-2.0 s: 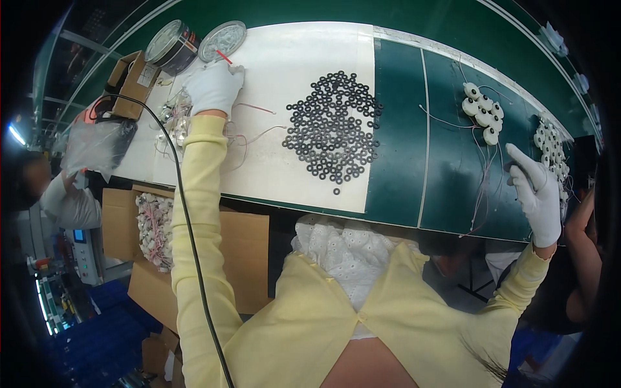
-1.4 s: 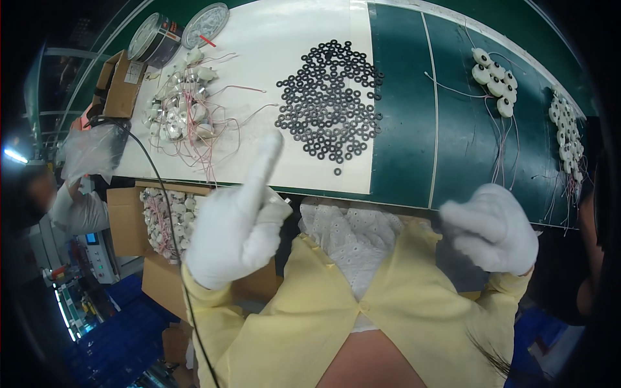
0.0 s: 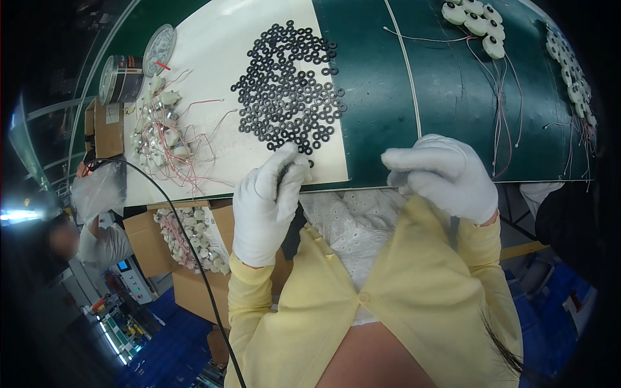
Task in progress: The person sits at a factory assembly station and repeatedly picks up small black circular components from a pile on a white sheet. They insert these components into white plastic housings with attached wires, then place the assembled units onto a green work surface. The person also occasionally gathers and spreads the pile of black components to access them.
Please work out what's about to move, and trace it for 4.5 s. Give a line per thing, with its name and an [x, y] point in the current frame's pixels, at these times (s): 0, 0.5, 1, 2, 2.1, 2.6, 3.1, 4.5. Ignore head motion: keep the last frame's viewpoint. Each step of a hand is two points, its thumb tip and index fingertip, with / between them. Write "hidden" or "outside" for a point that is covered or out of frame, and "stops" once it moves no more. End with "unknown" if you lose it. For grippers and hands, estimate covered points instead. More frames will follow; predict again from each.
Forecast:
white housing with wires: hidden hidden hidden [452, 178] [590, 193] [511, 27] [491, 11] outside
small black ring: [310, 163] hidden hidden hidden hidden [512, 22] [490, 6] outside
left hand: [300, 172]/[292, 148] [283, 178]/[277, 162] [277, 174]/[269, 162] [249, 176]/[233, 137] [180, 128]/[165, 106] [179, 94]/[172, 97] [190, 97]/[184, 92] [169, 190]/[161, 147]
right hand: [414, 183]/[384, 159] [409, 185]/[383, 161] [409, 185]/[382, 162] [428, 222]/[410, 123] [573, 198]/[543, 90] [515, 43]/[502, 11] [500, 25]/outside [447, 251]/[416, 212]

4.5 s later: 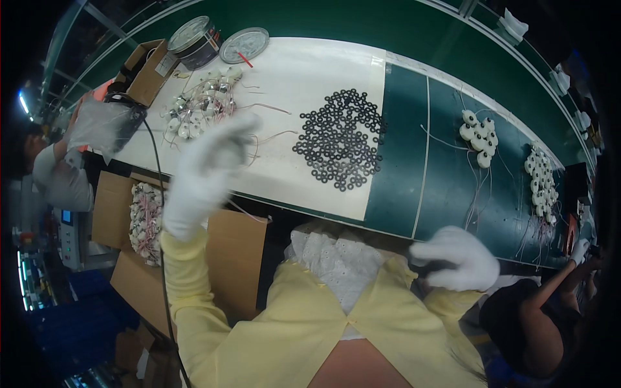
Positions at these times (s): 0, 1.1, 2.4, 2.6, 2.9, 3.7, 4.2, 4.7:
left hand: [224, 156]/[243, 117] [282, 174]/[281, 157] [274, 151]/[291, 137] [272, 154]/[291, 141] [261, 159]/[276, 153] [268, 158]/[276, 153] stops
right hand: [426, 286]/[414, 249] [415, 266]/[402, 237] [409, 265]/[396, 239] [408, 263]/[395, 235] [406, 254]/[398, 226] [403, 247]/[398, 221] [403, 255]/[397, 226] [405, 256]/[398, 228]

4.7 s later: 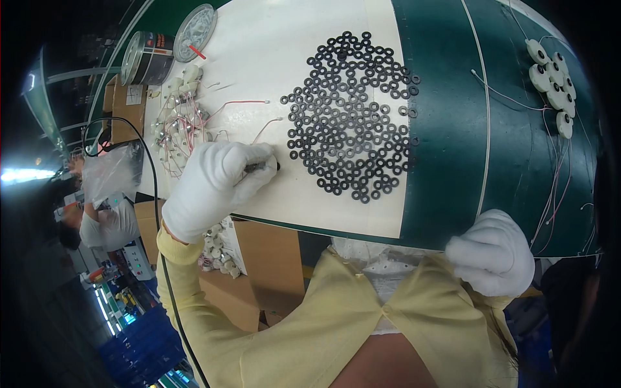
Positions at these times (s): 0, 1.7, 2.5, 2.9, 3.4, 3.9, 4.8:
left hand: [265, 173]/[264, 158] [255, 155]/[266, 148] [269, 165]/[274, 158] [276, 168]/[278, 160] [292, 147]/[277, 148] [286, 134]/[275, 146] [291, 127]/[282, 141]

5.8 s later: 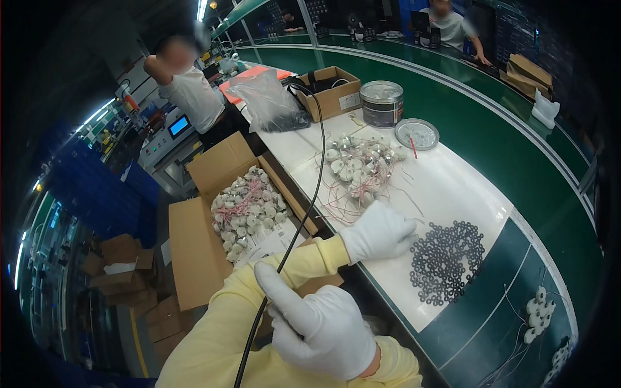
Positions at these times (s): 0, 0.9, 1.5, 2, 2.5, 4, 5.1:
white housing with wires: hidden [373, 200] [371, 286] [431, 330] [431, 322] [442, 318] [434, 337]
left hand: [412, 241]/[401, 234] [363, 165]/[390, 179] [365, 247]/[395, 247] [416, 272]/[421, 227] [443, 283]/[450, 244] [438, 299]/[463, 271] [443, 304]/[460, 277]
right hand: [283, 312]/[266, 259] [369, 301]/[383, 262] [344, 296]/[380, 259] [390, 339]/[444, 299] [411, 340]/[450, 292] [440, 323]/[468, 270] [468, 335]/[430, 302]

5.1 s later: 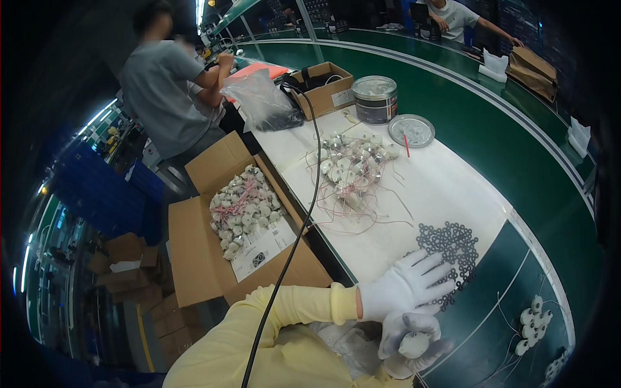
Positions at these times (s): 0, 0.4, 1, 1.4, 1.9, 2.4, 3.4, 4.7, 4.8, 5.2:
white housing with wires: [414, 344] [415, 342] [394, 339] [394, 345] [414, 356] [401, 342] [405, 344] [409, 348] stops
pile of black rings: [441, 260] [439, 259] [443, 255] [440, 258] [436, 255] [429, 253] [430, 262] [435, 255] [435, 255] [427, 255]
left hand: [433, 308]/[452, 281] [439, 309]/[459, 283] [435, 308]/[456, 294] [429, 329]/[453, 304] [461, 331]/[485, 297] [466, 290]/[478, 255] [457, 247]/[460, 217] [475, 302]/[490, 278] [475, 300]/[488, 274] [474, 276]/[480, 243]
right hand: [451, 345]/[412, 309] [445, 352]/[412, 306] [416, 341]/[376, 303] [401, 340]/[383, 299] [412, 363]/[401, 315] [413, 344]/[384, 303] [431, 353]/[395, 312] [440, 354]/[406, 317] [441, 354]/[403, 317] [439, 352]/[401, 315]

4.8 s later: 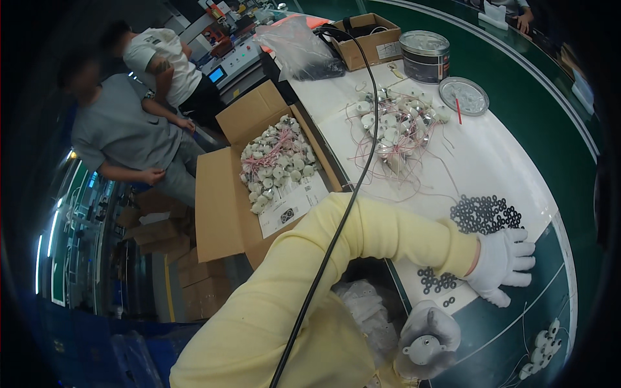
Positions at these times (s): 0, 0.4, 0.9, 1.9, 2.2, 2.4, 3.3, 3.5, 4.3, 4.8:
white housing with wires: [424, 350] [425, 349] [417, 360] [416, 358] [413, 353] [416, 353] [415, 352] [415, 354] [405, 349] [401, 338]
pile of black rings: [472, 241] [464, 239] [467, 230] [473, 229] [470, 228] [469, 228] [473, 225] [475, 225] stops
left hand: [501, 303]/[520, 277] [506, 276]/[520, 240] [458, 332]/[491, 310] [463, 313]/[489, 288] [460, 297]/[483, 272] [467, 287]/[488, 264] [460, 280]/[482, 241] [461, 290]/[484, 254] [449, 250]/[468, 213] [455, 240]/[474, 204]
right hand: [455, 363]/[428, 312] [454, 361]/[427, 309] [429, 359]/[420, 355] [394, 342]/[407, 330] [406, 357]/[415, 341] [439, 371]/[425, 318] [401, 367]/[411, 323] [412, 369]/[415, 319] [399, 363]/[389, 309] [406, 340]/[390, 290]

